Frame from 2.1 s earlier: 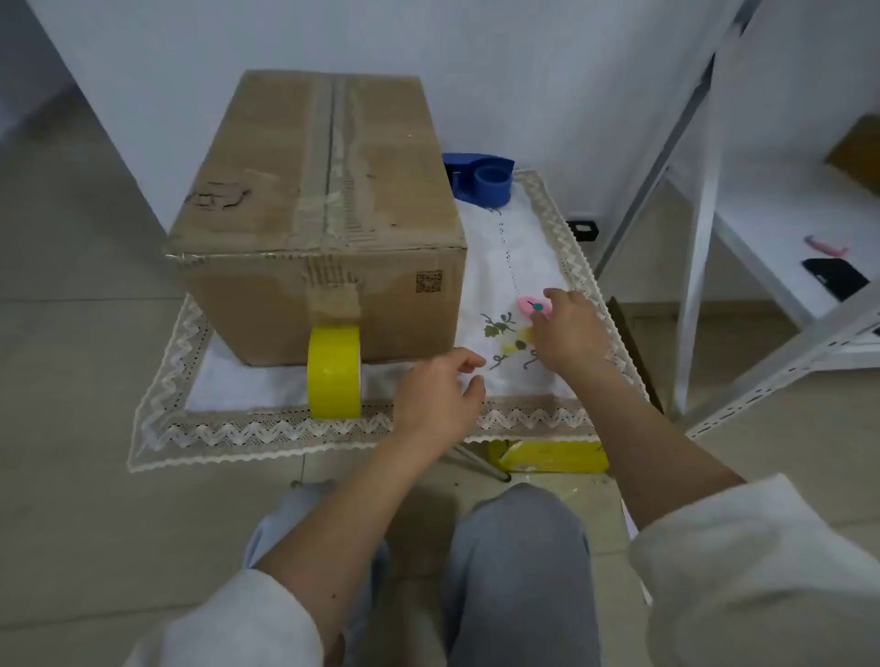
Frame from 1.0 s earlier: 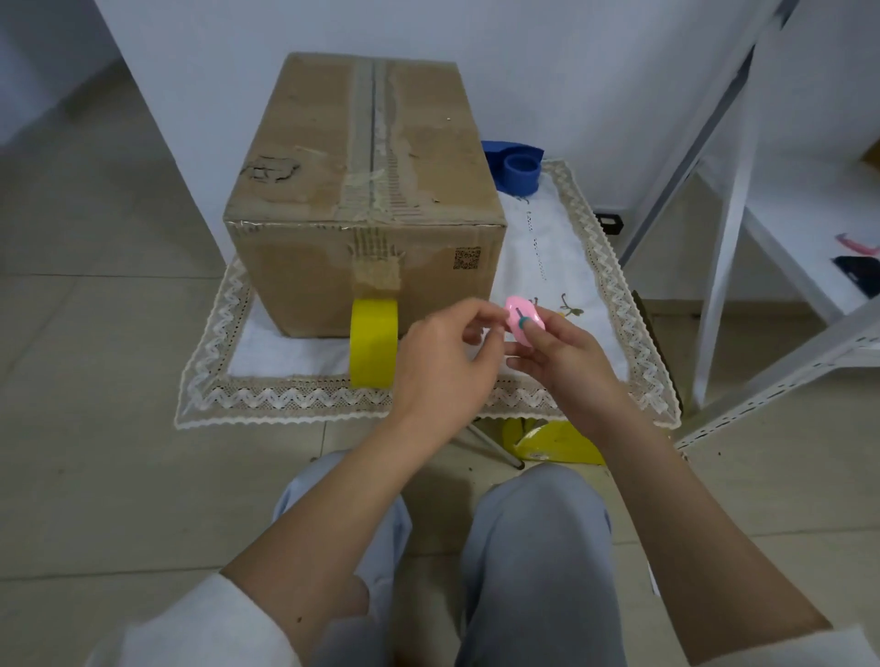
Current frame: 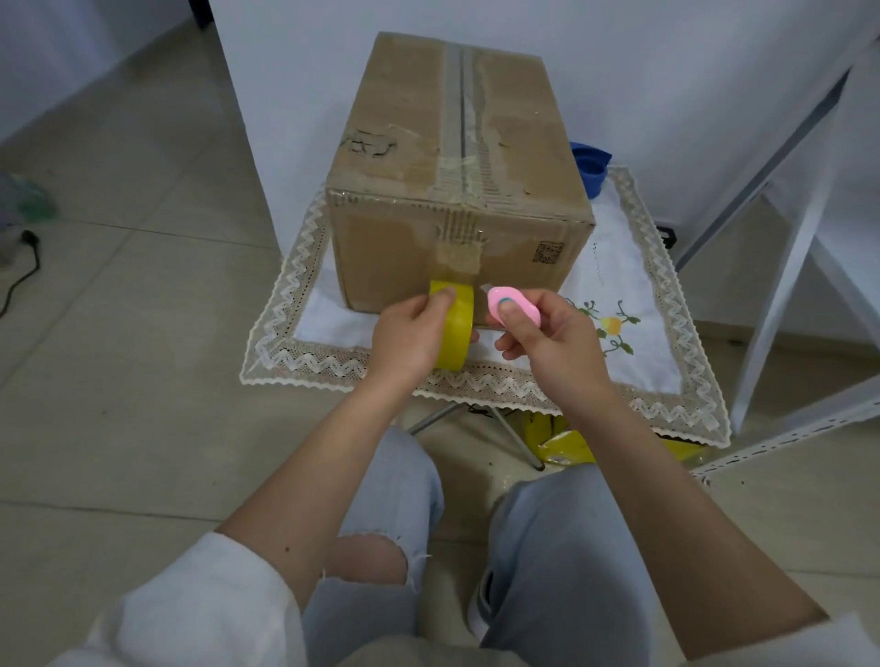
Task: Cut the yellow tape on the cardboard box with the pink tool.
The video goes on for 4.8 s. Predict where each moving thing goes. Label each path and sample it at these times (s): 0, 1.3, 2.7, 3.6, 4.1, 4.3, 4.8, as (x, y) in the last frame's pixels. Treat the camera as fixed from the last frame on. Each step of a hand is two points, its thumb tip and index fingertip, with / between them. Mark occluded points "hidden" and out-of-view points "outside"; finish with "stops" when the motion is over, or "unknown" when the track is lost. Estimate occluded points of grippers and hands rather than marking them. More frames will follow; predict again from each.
pink mini cutter: (513, 307) (451, 271) (447, 276) (453, 278) (445, 274) (448, 274) (458, 281)
right hand: (504, 304)/(498, 302) (446, 267)/(454, 262) (452, 263)/(462, 263) (451, 273)/(458, 268) (450, 275)/(455, 269) (454, 277)/(461, 271) (459, 282)/(466, 276)

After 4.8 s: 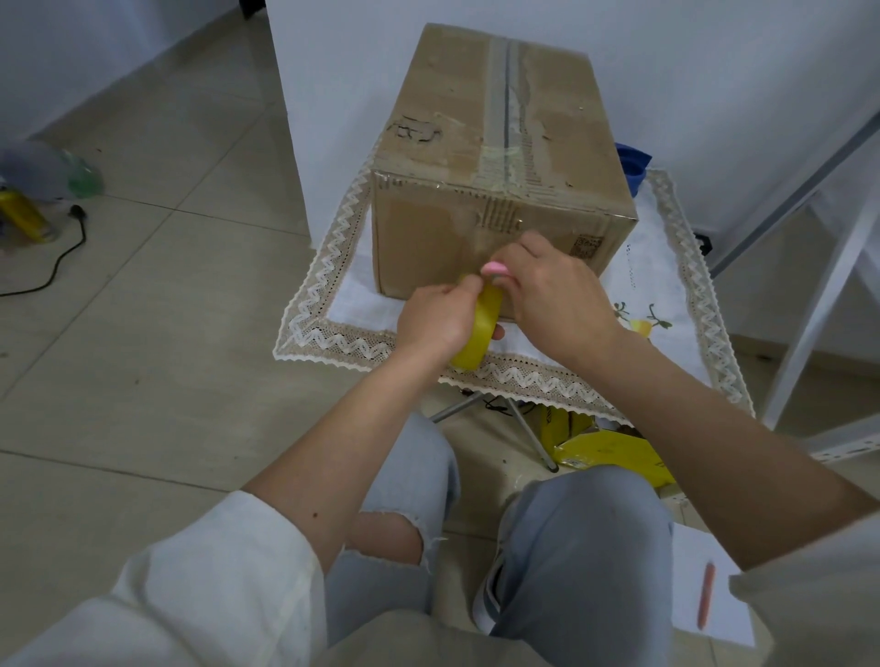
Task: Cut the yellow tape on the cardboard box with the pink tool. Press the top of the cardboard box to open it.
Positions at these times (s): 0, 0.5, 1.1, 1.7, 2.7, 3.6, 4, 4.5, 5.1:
pink mini cutter: (495, 270) (537, 294) (691, 319) (673, 354) (674, 363) stops
yellow tape roll: (478, 327) (478, 345) (645, 349) (624, 319) (635, 319) stops
left hand: (477, 278)/(490, 310) (484, 292)/(489, 322) (644, 345)/(641, 361) (633, 342)/(628, 337) (487, 175)/(500, 141) (500, 210)/(498, 177) (499, 215)/(496, 179) (496, 233)/(495, 179) (490, 255)/(492, 180)
right hand: (495, 271)/(502, 266) (530, 294)/(528, 284) (685, 316)/(686, 310) (674, 354)/(682, 349) (554, 218)/(564, 196) (511, 215)/(528, 180) (508, 222)/(528, 182) (501, 230)/(530, 185) (491, 243)/(530, 185)

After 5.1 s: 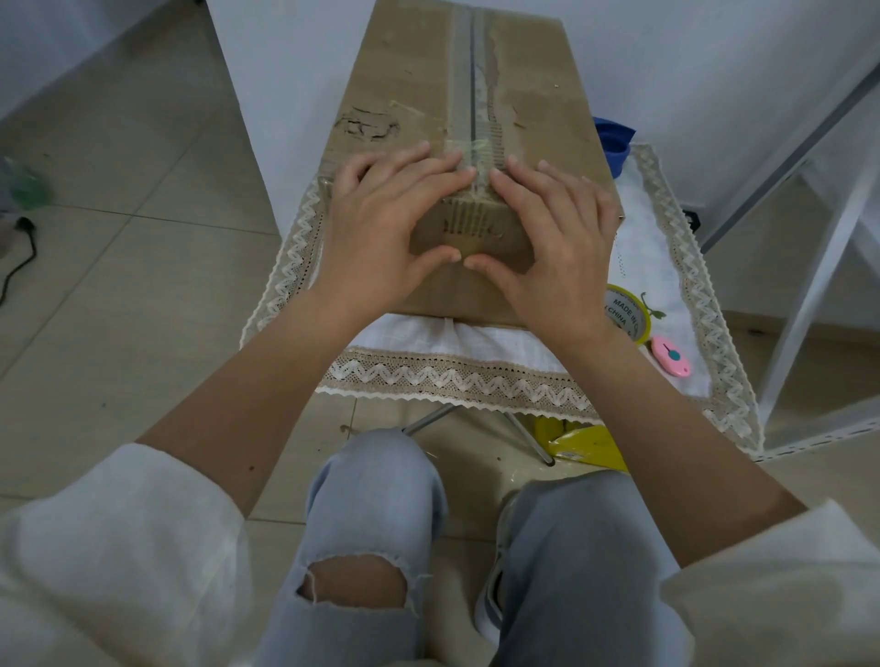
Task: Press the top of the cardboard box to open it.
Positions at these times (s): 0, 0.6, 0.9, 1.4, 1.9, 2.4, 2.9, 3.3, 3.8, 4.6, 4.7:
left hand: (464, 257)/(461, 171) (477, 253)/(462, 174) (474, 263)/(461, 177) (475, 253)/(466, 176) (461, 214)/(466, 169) (445, 204)/(467, 167) (460, 207)/(466, 171) (458, 217)/(464, 170) (463, 275)/(459, 182) (519, 251)/(545, 143) (559, 257)/(599, 199)
right hand: (464, 244)/(504, 174) (457, 271)/(500, 177) (466, 251)/(502, 176) (471, 245)/(501, 177) (495, 225)/(502, 176) (490, 231)/(497, 178) (468, 230)/(489, 178) (452, 267)/(492, 181) (465, 271)/(495, 179) (586, 276)/(620, 216) (624, 293)/(646, 248)

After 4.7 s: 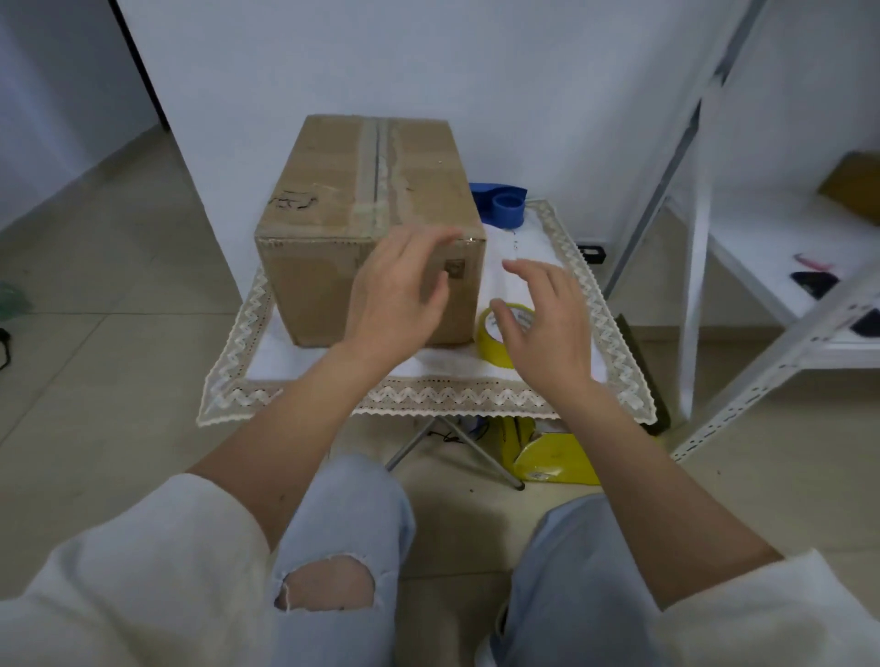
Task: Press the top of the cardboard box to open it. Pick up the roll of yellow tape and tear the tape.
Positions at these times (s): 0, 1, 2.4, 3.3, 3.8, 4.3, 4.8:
yellow tape roll: (502, 334) (545, 282) (550, 278) (539, 272) (538, 279) stops
left hand: (437, 277)/(452, 234) (560, 306)/(559, 259) (557, 309)/(539, 262) (550, 300)/(536, 254) (548, 302)/(537, 259) (552, 304)/(536, 263) (552, 295)/(549, 291)
right hand: (498, 300)/(507, 266) (586, 290)/(581, 287) (567, 286)/(554, 276) (572, 294)/(576, 265) (556, 283)/(560, 273) (564, 286)/(562, 283) (569, 281)/(567, 282)

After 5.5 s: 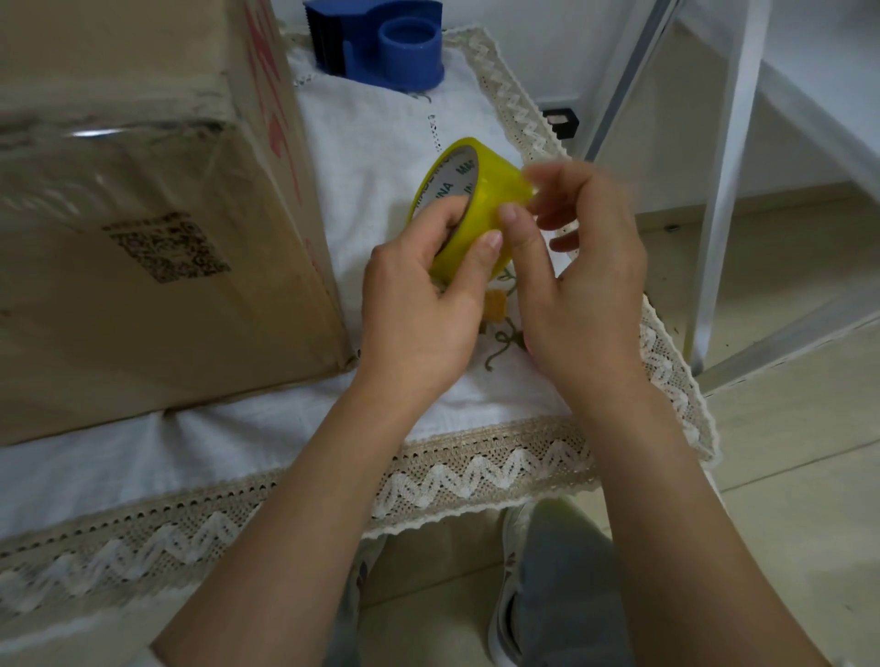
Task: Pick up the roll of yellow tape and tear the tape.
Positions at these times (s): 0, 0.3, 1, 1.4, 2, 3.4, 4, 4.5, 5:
yellow tape roll: (470, 209) (467, 211) (464, 224) (460, 217) (501, 226) (485, 248) (491, 261) stops
left hand: (490, 233)/(495, 225) (495, 235)/(494, 222) (500, 228)/(489, 209) (493, 212)/(490, 209) (511, 218)/(500, 240) (464, 162)/(476, 172) (473, 182)/(451, 140) (468, 183)/(470, 145) (469, 192)/(464, 133)
right hand: (511, 204)/(535, 170) (521, 197)/(521, 186) (531, 198)/(528, 196) (531, 196)/(529, 196) (571, 170)/(559, 170) (521, 180)/(528, 157) (523, 184)/(540, 152) (521, 189)/(533, 140) (513, 198)/(528, 154)

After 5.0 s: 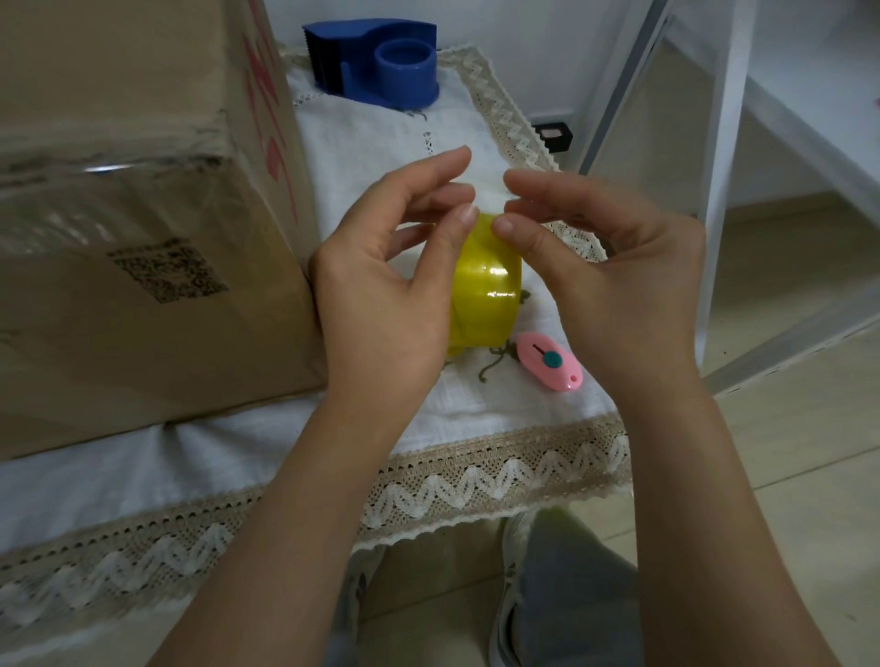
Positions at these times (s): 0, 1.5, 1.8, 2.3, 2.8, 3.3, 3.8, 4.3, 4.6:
yellow tape roll: (481, 279) (486, 276) (489, 281) (486, 268) (505, 248) (498, 215) (470, 205) (436, 146) (396, 164)
left hand: (460, 210)/(454, 155) (466, 209)/(478, 203) (474, 208)/(480, 172) (496, 222)/(453, 161) (518, 228)/(515, 232) (510, 244)/(507, 233) (486, 252)/(487, 228) (476, 294)/(439, 221) (468, 326)/(457, 276)
right hand: (502, 217)/(516, 175) (508, 211)/(508, 180) (507, 211)/(500, 194) (519, 199)/(526, 191) (548, 180)/(556, 175) (546, 187)/(557, 178) (529, 188)/(509, 219) (413, 170)/(455, 124) (403, 198)/(394, 146)

